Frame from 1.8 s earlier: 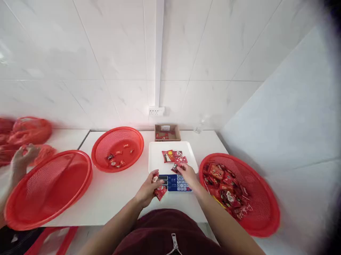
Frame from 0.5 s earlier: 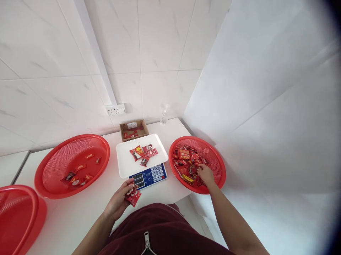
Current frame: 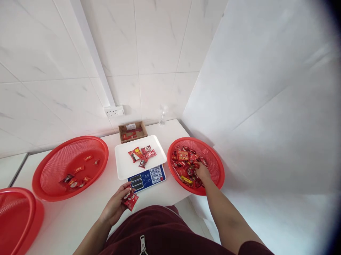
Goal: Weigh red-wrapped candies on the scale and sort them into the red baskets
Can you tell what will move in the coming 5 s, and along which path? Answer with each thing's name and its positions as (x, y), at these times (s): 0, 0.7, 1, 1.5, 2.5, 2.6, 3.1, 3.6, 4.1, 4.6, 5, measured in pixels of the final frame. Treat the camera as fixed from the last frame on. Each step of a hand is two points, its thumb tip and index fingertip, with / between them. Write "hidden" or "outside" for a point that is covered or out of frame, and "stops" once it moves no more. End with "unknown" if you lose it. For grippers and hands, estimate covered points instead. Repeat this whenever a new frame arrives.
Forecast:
large red plastic basket: (11, 225) (11, 225) (11, 225) (11, 225) (11, 225) (11, 225) (11, 225) (11, 225) (11, 225) outside (70, 185)
smaller red plastic basket: (71, 168) (71, 168) (71, 168) (71, 168) (71, 168) (71, 168) (71, 168) (71, 168) (71, 168) (60, 169) outside
small orange-red candy: hidden (200, 163) (169, 151) (142, 152) stops
red candy packet with round white logo: (128, 196) (125, 198) (126, 195) (119, 203) (125, 180) (121, 179) (133, 187) (137, 189) (142, 191) stops
red and white candy packet: (131, 201) (128, 203) (129, 201) (123, 207) (133, 191) (135, 190) (138, 187) (139, 189) (147, 190) stops
left hand: (131, 188)/(131, 183) (128, 189)/(128, 184) (128, 190)/(128, 183) (121, 197)/(121, 188) (127, 183)/(123, 168) (124, 182)/(117, 168) (136, 192)/(138, 179) (133, 195)/(135, 179) (28, 211)/(47, 195) (39, 212)/(45, 197) (34, 195)/(24, 203)

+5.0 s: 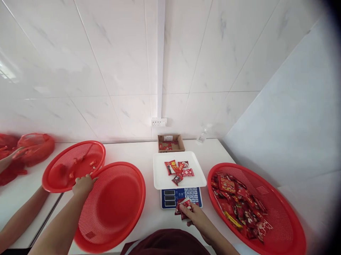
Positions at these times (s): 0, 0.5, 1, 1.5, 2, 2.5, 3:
red and yellow candy packet: (171, 167) (171, 167) (173, 166) (149, 172) (121, 180) stops
small dark red candy: (177, 179) (177, 179) (177, 179) (177, 179) (176, 175) (128, 179) (128, 179)
red candy packet with round white logo: (180, 206) (180, 207) (184, 206) (182, 205) (188, 206) (184, 204) (201, 207)
red and white candy packet: (185, 208) (186, 209) (190, 207) (188, 206) (194, 207) (190, 205) (208, 208)
right hand: (180, 203)/(178, 207) (179, 204)/(178, 209) (183, 202)/(181, 206) (182, 201)/(180, 207) (187, 203)/(185, 207) (184, 201)/(182, 206) (200, 204)/(200, 211)

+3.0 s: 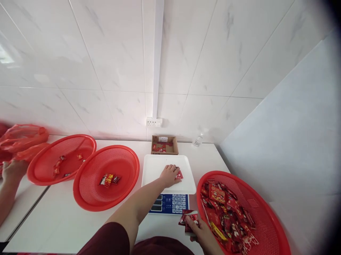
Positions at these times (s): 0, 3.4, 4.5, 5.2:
red candy packet with white lettering: (179, 174) (118, 191) stops
red candy packet with white picture: (176, 169) (122, 178) stops
red candy packet with round white logo: (185, 217) (160, 178) stops
red and white candy packet: (192, 220) (172, 178) stops
handful of red candies: hidden (242, 219) (162, 210) (182, 205)
left hand: (182, 181)/(181, 169) (155, 210)/(154, 205) (166, 203)/(169, 200) (163, 169)/(160, 169)
right hand: (185, 214)/(184, 220) (238, 214)/(241, 210) (161, 191)/(161, 188) (177, 196)/(178, 194)

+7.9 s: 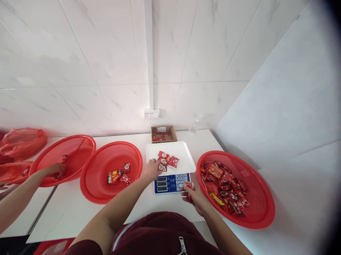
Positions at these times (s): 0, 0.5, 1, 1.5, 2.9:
handful of red candies: (188, 191) (191, 187) (180, 188) (185, 189) (226, 190)
small red candy: hidden (160, 175) (170, 182) (159, 172) (165, 168)
left hand: (162, 172)/(161, 165) (164, 178)/(163, 175) (180, 187)/(180, 191) (164, 168)/(162, 169) (169, 199)/(170, 191)
right hand: (182, 184)/(183, 184) (186, 182)/(187, 181) (175, 180)/(175, 183) (181, 179)/(180, 181) (222, 187)/(227, 182)

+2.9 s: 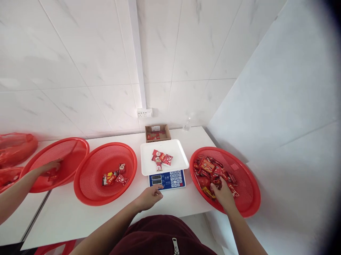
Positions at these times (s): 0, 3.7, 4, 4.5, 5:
large red plastic basket: (106, 174) (36, 207) (41, 208) stops
smaller red plastic basket: (54, 164) (54, 164) (106, 166) stops
red and white candy packet: (168, 159) (168, 159) (168, 159) (166, 153) (134, 160)
dark red candy with white logo: (157, 159) (157, 159) (157, 159) (157, 159) (148, 158)
small red candy: (159, 167) hidden (162, 161) (103, 174) (103, 174)
left hand: (163, 197)/(164, 189) (89, 176)/(87, 168) (122, 187)/(121, 178) (126, 191)/(130, 182) (126, 192)/(131, 183)
right hand: (213, 182)/(218, 176) (156, 164)/(156, 159) (159, 162)/(157, 161) (163, 159)/(163, 151) (141, 158)/(142, 148)

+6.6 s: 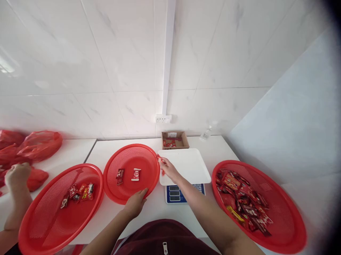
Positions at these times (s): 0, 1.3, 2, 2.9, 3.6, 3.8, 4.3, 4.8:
smaller red plastic basket: (132, 174) (137, 166) stops
red candy packet with round white logo: (160, 159) (128, 157) stops
large plain red candy packet: hidden (225, 179) (184, 165) stops
bunch of dark red candies: hidden hidden (248, 202) (262, 202) (204, 191) (193, 191) (178, 191) (168, 196)
dark red rectangular candy: hidden hidden hidden hidden (209, 178) (200, 181) (193, 175) (193, 175)
left hand: (144, 200)/(147, 189) (174, 194)/(174, 185) (176, 194)/(177, 186) (178, 197)/(179, 191) (207, 182)/(208, 186) (194, 183)/(196, 188) (177, 182)/(182, 187) (167, 188)/(171, 192)
right hand: (160, 160)/(158, 158) (233, 181)/(230, 176) (237, 205)/(249, 197) (258, 197)/(259, 194) (206, 176)/(205, 175) (198, 179)/(196, 178) (198, 172)/(198, 168) (195, 169)/(193, 168)

